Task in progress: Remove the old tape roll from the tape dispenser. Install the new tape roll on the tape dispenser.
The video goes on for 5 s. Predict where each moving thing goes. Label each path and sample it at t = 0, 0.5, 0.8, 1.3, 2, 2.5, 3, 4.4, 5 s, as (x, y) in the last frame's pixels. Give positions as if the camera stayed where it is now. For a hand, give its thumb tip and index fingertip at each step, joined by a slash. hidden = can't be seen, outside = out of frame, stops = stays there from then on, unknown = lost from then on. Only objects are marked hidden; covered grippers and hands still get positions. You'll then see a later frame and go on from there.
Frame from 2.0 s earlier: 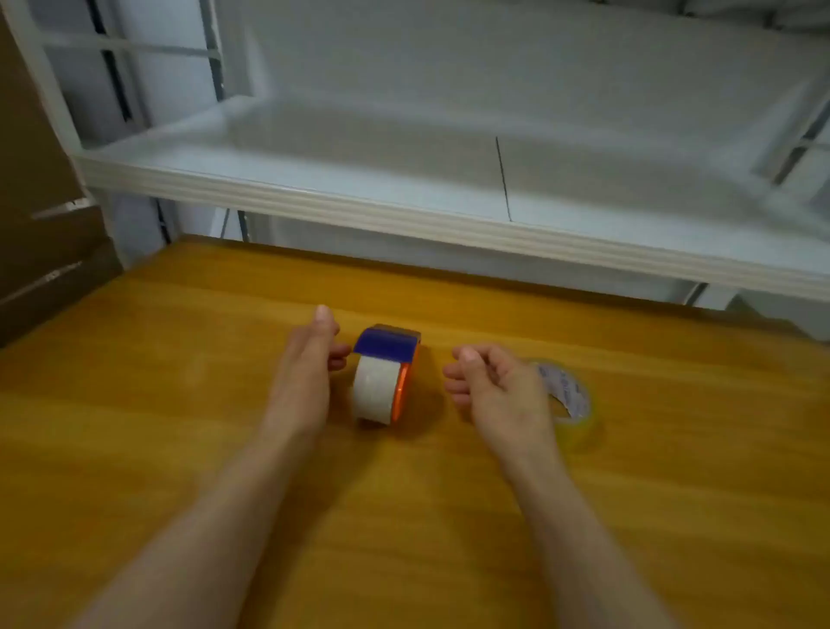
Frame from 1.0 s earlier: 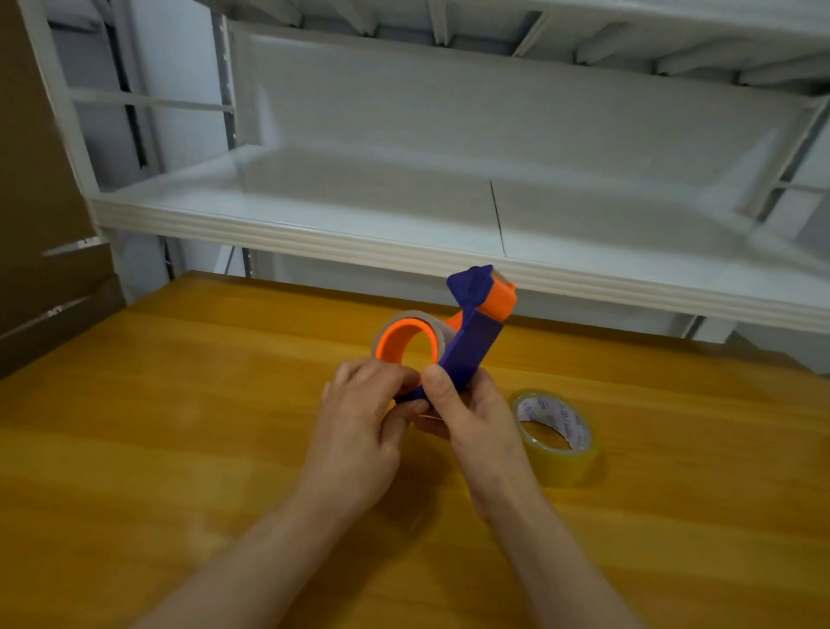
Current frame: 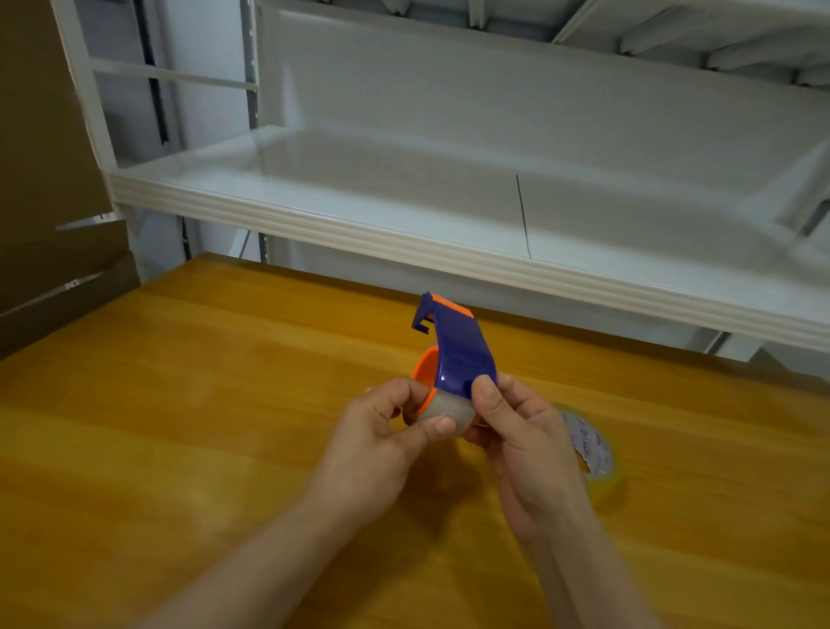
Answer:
blue and orange tape dispenser: (453, 357) (448, 350) (483, 347) (493, 361) (486, 365) (490, 380) (489, 377) (473, 390) (422, 389)
thin whitish tape roll: (445, 397) (429, 382) (460, 394) (460, 400) (447, 394) (440, 380) (333, 359) (310, 373) (310, 373)
left hand: (457, 424)/(448, 413) (442, 425)/(425, 413) (454, 443)/(447, 424) (470, 448)/(450, 401) (471, 422)/(444, 407) (454, 406)/(441, 395) (344, 395)/(343, 387) (495, 473)/(462, 410) (417, 447)/(414, 421)
right hand: (477, 383)/(459, 374) (466, 388)/(492, 345) (534, 381)/(516, 342) (492, 387)/(516, 338) (480, 383)/(505, 338) (497, 384)/(519, 340) (499, 382)/(526, 339) (508, 374)/(496, 356) (467, 414)/(472, 378)

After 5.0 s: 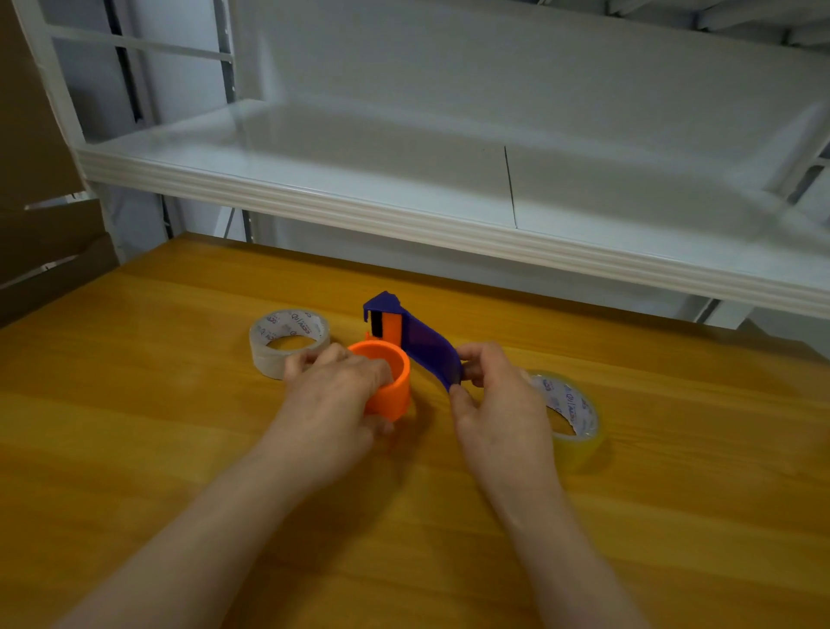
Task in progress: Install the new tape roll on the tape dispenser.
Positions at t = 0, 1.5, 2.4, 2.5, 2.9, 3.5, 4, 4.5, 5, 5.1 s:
blue and orange tape dispenser: (403, 355) (418, 358) (418, 360) (418, 360) (395, 406) stops
yellow tape roll: (565, 419) (547, 420) (515, 363) (497, 355) (435, 349) (402, 357) (403, 343) (392, 358) (407, 355) (404, 357)
left hand: (402, 416)/(398, 390) (421, 363)/(424, 380) (416, 368)/(421, 381) (417, 365)/(424, 377) (388, 309)/(422, 362) (422, 357)/(425, 330) (449, 375)/(450, 332) (394, 325)/(421, 334) (433, 361)/(446, 335) (423, 347)/(442, 335)
right hand: (452, 382)/(456, 346) (513, 422)/(524, 413) (507, 373)/(500, 357) (495, 367)/(486, 348) (446, 382)/(434, 362) (420, 401)/(410, 380) (449, 356)/(424, 360) (441, 366)/(428, 376) (449, 357)/(436, 373) (445, 357)/(435, 371)

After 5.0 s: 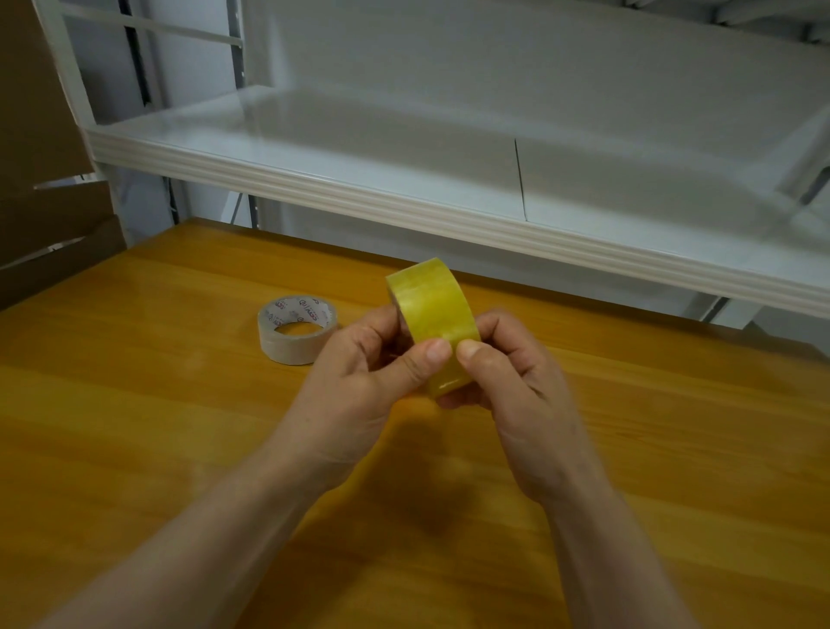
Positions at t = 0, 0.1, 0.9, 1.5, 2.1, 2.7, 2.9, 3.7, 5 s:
left hand: (445, 346)/(458, 321) (435, 332)/(453, 322) (445, 355)/(452, 317) (433, 337)/(457, 317) (464, 371)/(471, 329) (432, 325)/(462, 321) (440, 331)/(471, 327) (449, 347)/(459, 317) (469, 361)/(457, 331)
right hand: (460, 343)/(446, 359) (457, 343)/(445, 358) (457, 346)/(442, 359) (452, 346)/(440, 361) (465, 338)/(450, 359) (459, 335)/(450, 361) (464, 335)/(454, 365) (465, 336)/(450, 360) (482, 334)/(461, 358)

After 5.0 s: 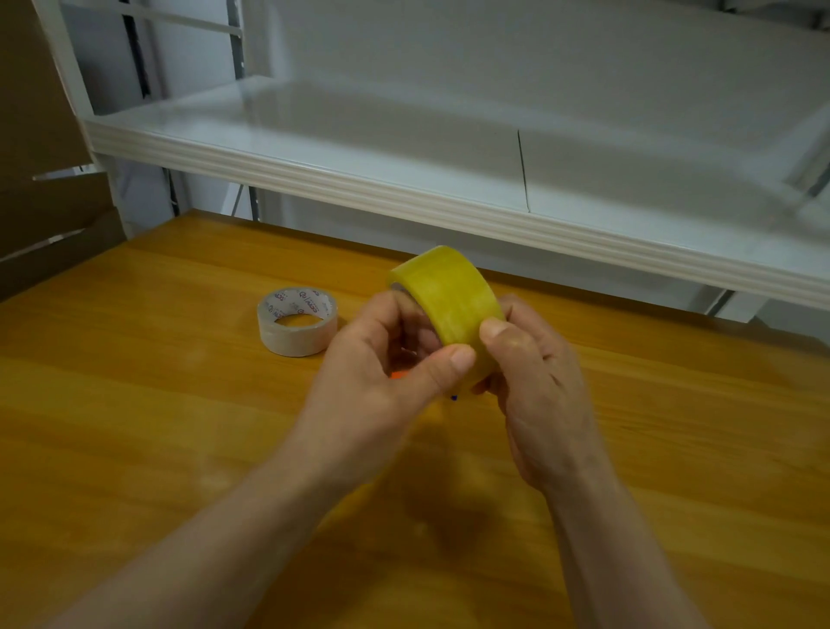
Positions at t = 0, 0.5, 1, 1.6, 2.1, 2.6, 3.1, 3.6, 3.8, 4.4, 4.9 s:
left hand: (469, 351)/(458, 320) (473, 372)/(471, 322) (464, 405)/(461, 369) (460, 341)/(471, 310) (485, 378)/(484, 346) (470, 376)/(467, 337) (433, 325)/(435, 314) (473, 361)/(470, 333) (475, 371)/(475, 337) (477, 388)/(464, 359) (474, 385)/(464, 356)
right hand: (484, 323)/(462, 348) (480, 324)/(456, 337) (504, 317)/(471, 333) (471, 335)/(450, 358) (495, 321)/(467, 332) (480, 325)/(462, 347) (458, 332)/(454, 363) (479, 329)/(470, 357) (479, 326)/(471, 357) (489, 319)/(464, 332) (489, 334)/(465, 341)

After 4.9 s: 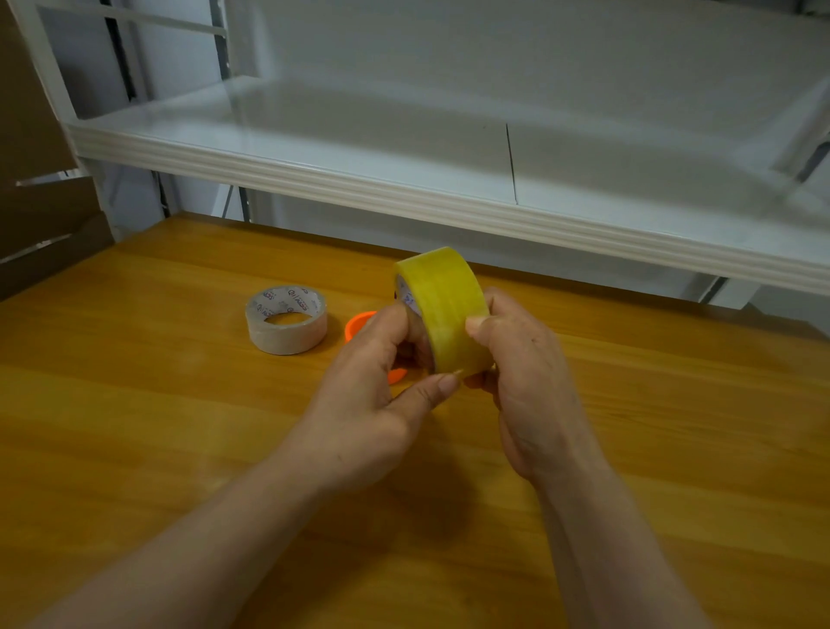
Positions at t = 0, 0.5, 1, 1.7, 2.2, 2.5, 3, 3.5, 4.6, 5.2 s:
yellow tape roll: (444, 313) (435, 329) (417, 335) (419, 335) (420, 336) (421, 337) (416, 335) (421, 337) (424, 361) (437, 316)
left hand: (458, 376)/(448, 347) (435, 345)/(406, 316) (415, 325)/(419, 298) (420, 326)/(418, 320) (415, 332)/(416, 329) (412, 336)/(419, 329) (425, 327)/(406, 302) (424, 322)/(421, 303) (410, 303)/(422, 284) (451, 331)/(404, 258)
right hand: (472, 324)/(450, 332) (459, 314)/(448, 354) (435, 324)/(421, 351) (436, 325)/(421, 353) (435, 325)/(417, 351) (436, 328)/(423, 359) (441, 327)/(427, 352) (432, 339)/(435, 360) (431, 328)/(424, 325) (465, 301)/(476, 281)

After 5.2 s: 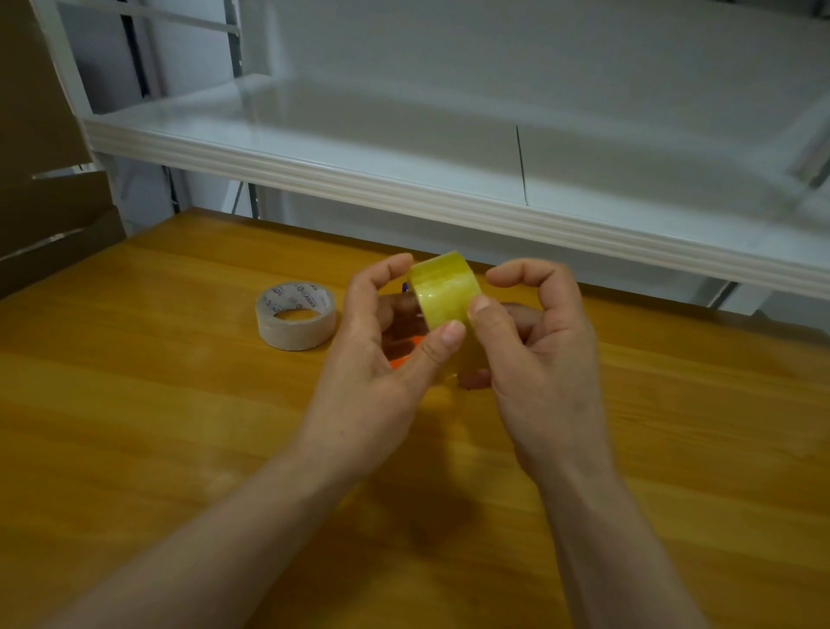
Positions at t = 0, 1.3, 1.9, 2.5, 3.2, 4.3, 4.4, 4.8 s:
blue and orange tape dispenser: (405, 350) (405, 350) (405, 350) (405, 350) (430, 333) (493, 295) (490, 294) (487, 278)
yellow tape roll: (449, 314) (433, 326) (439, 339) (421, 357) (346, 326) (366, 325) (367, 319) (377, 316)
left hand: (463, 329)/(417, 255) (459, 333)/(434, 266) (454, 331)/(449, 271) (430, 320)/(425, 303) (348, 267)/(338, 267) (366, 280)/(353, 275) (361, 280)/(349, 274) (372, 282)/(363, 277)
right hand: (477, 300)/(489, 279) (463, 309)/(458, 306) (476, 300)/(468, 296) (458, 307)/(447, 288) (443, 314)/(469, 297) (486, 319)/(491, 302) (480, 324)/(486, 301) (464, 321)/(496, 276)

